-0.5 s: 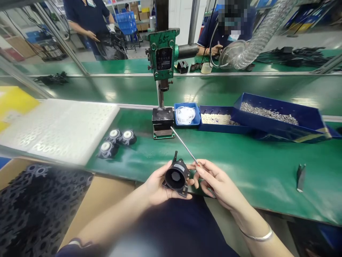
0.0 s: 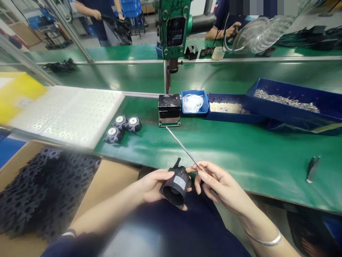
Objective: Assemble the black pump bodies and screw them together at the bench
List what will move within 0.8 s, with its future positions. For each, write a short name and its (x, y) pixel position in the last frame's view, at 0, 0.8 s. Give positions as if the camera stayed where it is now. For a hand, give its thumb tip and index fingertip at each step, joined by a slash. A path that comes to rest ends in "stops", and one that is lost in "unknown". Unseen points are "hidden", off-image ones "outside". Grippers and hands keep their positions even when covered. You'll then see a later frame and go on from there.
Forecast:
black pump body: (176, 186) (163, 208)
red-handled screwdriver: (192, 158) (181, 188)
left hand: (173, 173)/(188, 172) (167, 214)/(176, 193)
right hand: (199, 172)/(191, 170) (188, 204)/(179, 198)

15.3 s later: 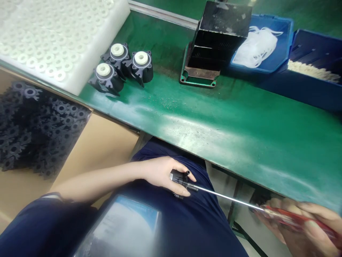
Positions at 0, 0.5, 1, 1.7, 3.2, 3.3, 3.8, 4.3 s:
black pump body: (181, 181) (181, 180) (181, 180) (181, 178) (200, 161) (209, 151) (221, 135) (222, 135)
red-handled screwdriver: hidden (244, 202) (249, 200) (246, 198) (280, 142) (278, 131) (279, 124) (279, 124)
left hand: (189, 199)/(196, 182) (190, 199)/(197, 182) (190, 198)/(196, 182) (191, 198)/(197, 181) (219, 184)/(223, 162) (230, 174)/(234, 150) (238, 154)/(242, 133) (235, 154)/(240, 134)

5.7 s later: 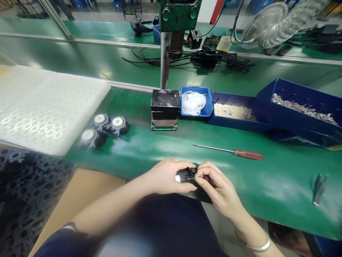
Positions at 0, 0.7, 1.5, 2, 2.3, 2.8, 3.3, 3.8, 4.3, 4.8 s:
black pump body: (186, 176) (187, 177) (180, 173) (179, 168) (180, 169) (180, 171) (183, 172) (186, 171) (184, 165) (184, 175)
black tweezers: (319, 189) (319, 189) (319, 189) (301, 180) (218, 196) (206, 192) (204, 189) (202, 184) (199, 174) (276, 156)
left hand: (197, 192)/(199, 170) (195, 191)/(198, 171) (189, 182)/(192, 165) (186, 177)/(187, 158) (187, 177)/(189, 158) (185, 176)/(190, 160) (188, 176)/(192, 160) (188, 176)/(193, 162) (187, 169)/(191, 157) (187, 174)/(187, 161)
right hand: (198, 178)/(198, 181) (197, 176)/(195, 185) (258, 164)/(268, 160) (303, 185)/(301, 188) (214, 199)/(206, 187) (204, 193)/(197, 190) (204, 194)/(200, 196) (201, 186)/(197, 191) (201, 177)/(197, 180) (247, 163)/(246, 167)

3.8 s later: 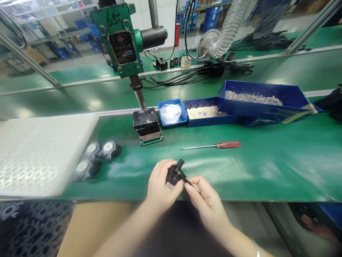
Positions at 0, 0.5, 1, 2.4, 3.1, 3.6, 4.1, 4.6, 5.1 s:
black pump body: (174, 175) (172, 169) (172, 179) (181, 167) (169, 162) (169, 171) stops
red-handled screwdriver: (211, 146) (211, 146) (211, 146) (211, 146) (211, 146) (211, 146) (228, 166) (221, 175) (221, 177)
black tweezers: (189, 183) (184, 174) (225, 142) (190, 172) (214, 161) (213, 150) stops
left hand: (177, 179)/(177, 165) (176, 173)/(175, 161) (176, 178)/(172, 165) (186, 173)/(185, 161) (177, 170)/(174, 153) (174, 174)/(178, 162) (174, 171)/(178, 164) stops
right hand: (188, 185)/(188, 191) (186, 176)/(185, 180) (212, 153)/(215, 156) (189, 167)/(195, 182) (206, 162)/(213, 169) (220, 150)/(222, 147) (240, 164)/(238, 164) (231, 173)/(229, 176) (232, 174)/(230, 178)

